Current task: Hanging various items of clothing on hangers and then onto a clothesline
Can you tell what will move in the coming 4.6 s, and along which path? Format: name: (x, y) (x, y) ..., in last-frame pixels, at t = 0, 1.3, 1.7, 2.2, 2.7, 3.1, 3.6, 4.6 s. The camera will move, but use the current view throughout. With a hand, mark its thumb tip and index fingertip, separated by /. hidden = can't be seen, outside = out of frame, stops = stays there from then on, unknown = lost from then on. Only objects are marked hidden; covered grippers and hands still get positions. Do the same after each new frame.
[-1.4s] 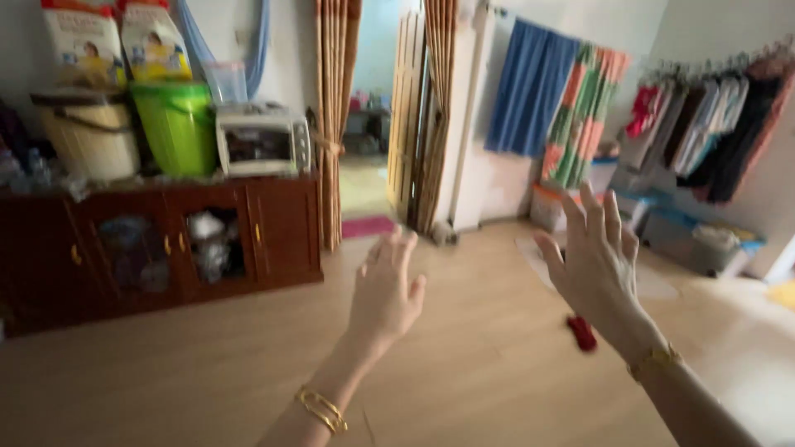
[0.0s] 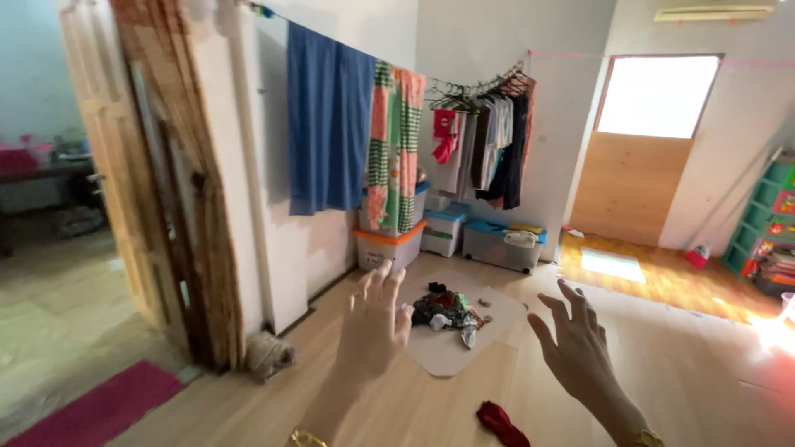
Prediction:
red and grey child's T-shirt with striped panel: hidden (440, 284) (440, 284) (440, 284) (440, 284) (431, 299) (443, 224) (482, 170)
left hand: (408, 309)/(399, 269) (496, 198)/(490, 184) (476, 194)/(470, 185) (449, 231)/(444, 224) (431, 305)/(425, 305) (428, 327)/(421, 324) (436, 253)/(424, 246) (455, 168)/(449, 171)
right hand: (535, 323)/(545, 298) (532, 191)/(538, 177) (508, 186)/(509, 176) (467, 226)/(465, 220) (445, 314)/(445, 316) (434, 328)/(432, 331) (438, 228)/(434, 233) (472, 150)/(469, 154)

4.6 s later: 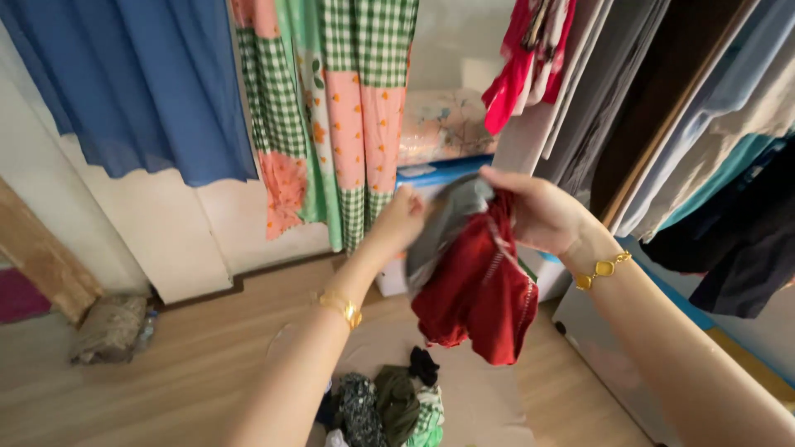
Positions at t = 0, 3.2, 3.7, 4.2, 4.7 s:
red and grey child's T-shirt with striped panel: (472, 273) (438, 333) (403, 270) (426, 259) (512, 293)
left hand: (434, 207)/(416, 205) (423, 367)/(423, 370) (367, 180)/(375, 181) (407, 162)/(411, 183) (458, 221)/(455, 231)
right hand: (488, 175)/(474, 186) (468, 299)/(442, 317) (456, 319)/(453, 297) (469, 241)/(458, 234) (523, 191)/(500, 200)

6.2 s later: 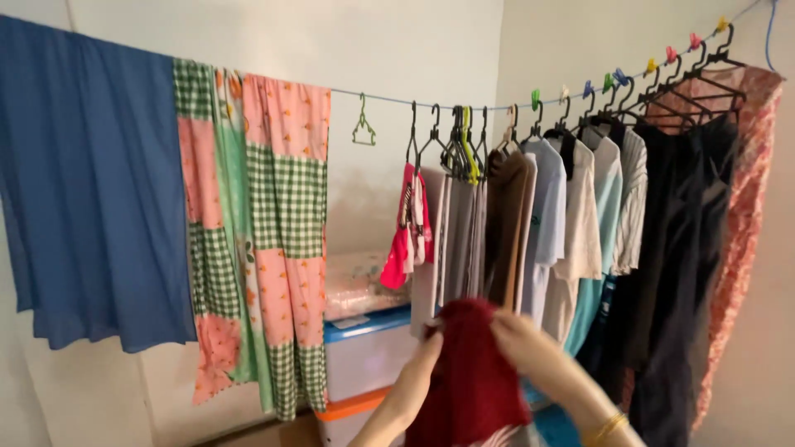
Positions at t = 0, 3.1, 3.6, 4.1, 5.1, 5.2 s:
red and grey child's T-shirt with striped panel: (470, 379) hidden (362, 312) (453, 309) (514, 300) (507, 302)
small green hanger with heart shape: (363, 128) (370, 129) (443, 224) (461, 285) (531, 253) (526, 247)
right hand: (489, 326)/(481, 330) (367, 135)/(365, 136) (464, 267)/(454, 267) (467, 328)/(450, 324) (537, 292)/(513, 287) (538, 282)/(513, 278)

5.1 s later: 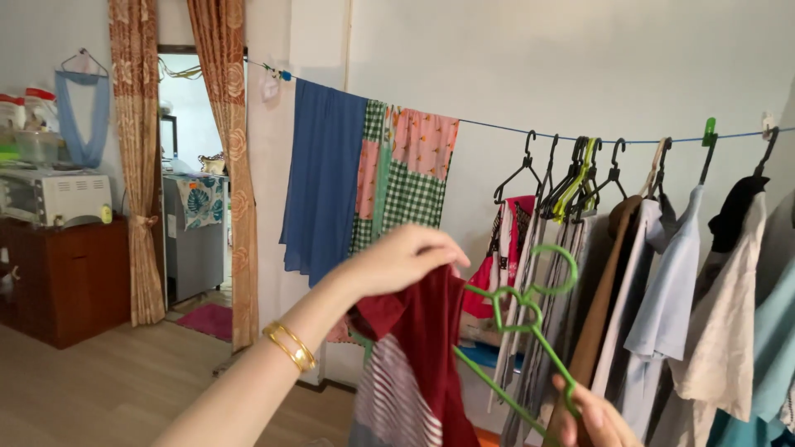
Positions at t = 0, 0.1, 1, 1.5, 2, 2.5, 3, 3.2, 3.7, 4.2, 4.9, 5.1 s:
red and grey child's T-shirt with striped panel: (410, 366) (409, 367) (376, 364) (221, 374) outside outside outside outside outside outside outside outside
small green hanger with heart shape: (512, 323) (508, 310) (458, 280) (223, 273) outside outside outside outside outside outside outside outside
left hand: (451, 242)/(458, 252) (447, 263)/(445, 275) (387, 258)/(379, 266) (134, 275)/(135, 284) outside outside outside outside outside outside outside outside
right hand: (593, 416)/(558, 388) (592, 398)/(560, 373) (440, 410)/(434, 395) (377, 371)/(382, 356) (37, 270)/(37, 238) outside outside outside outside outside outside outside

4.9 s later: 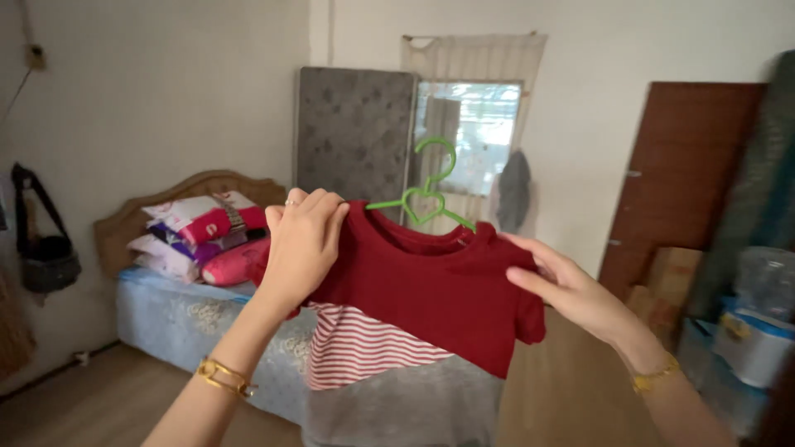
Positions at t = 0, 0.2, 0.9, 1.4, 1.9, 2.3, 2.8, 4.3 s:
red and grey child's T-shirt with striped panel: (407, 325) (395, 248) (265, 167) (125, 110) (60, 110) outside outside outside
small green hanger with heart shape: (422, 211) (407, 176) (248, 114) (123, 47) (48, 43) outside outside outside
left hand: (346, 209)/(342, 213) (351, 165)/(348, 167) (207, 122)/(197, 113) (140, 206)/(135, 220) (30, 195)/(36, 193) outside outside outside
right hand: (512, 271)/(498, 242) (458, 211)/(452, 213) (296, 130)/(290, 129) (172, 82)/(181, 93) (85, 75)/(96, 88) outside outside outside

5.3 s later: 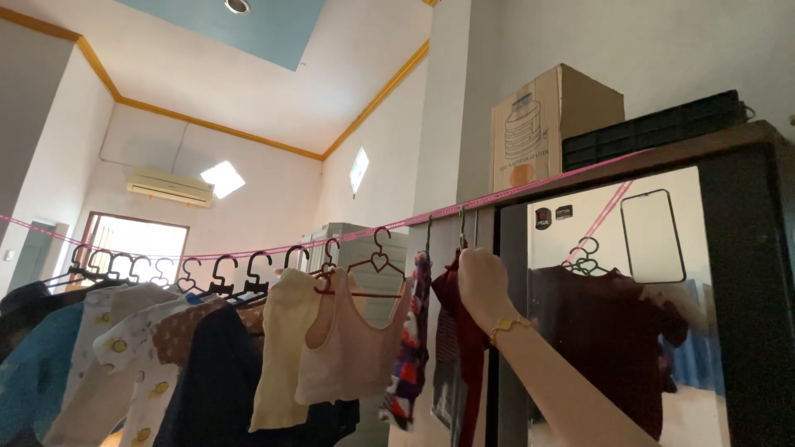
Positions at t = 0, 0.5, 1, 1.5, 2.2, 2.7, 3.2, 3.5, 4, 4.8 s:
red and grey child's T-shirt with striped panel: (462, 341) (440, 366) (450, 363) (450, 363) hidden hidden hidden hidden hidden hidden
right hand: (467, 264)/(472, 269) (455, 331)/(464, 295) outside outside unknown

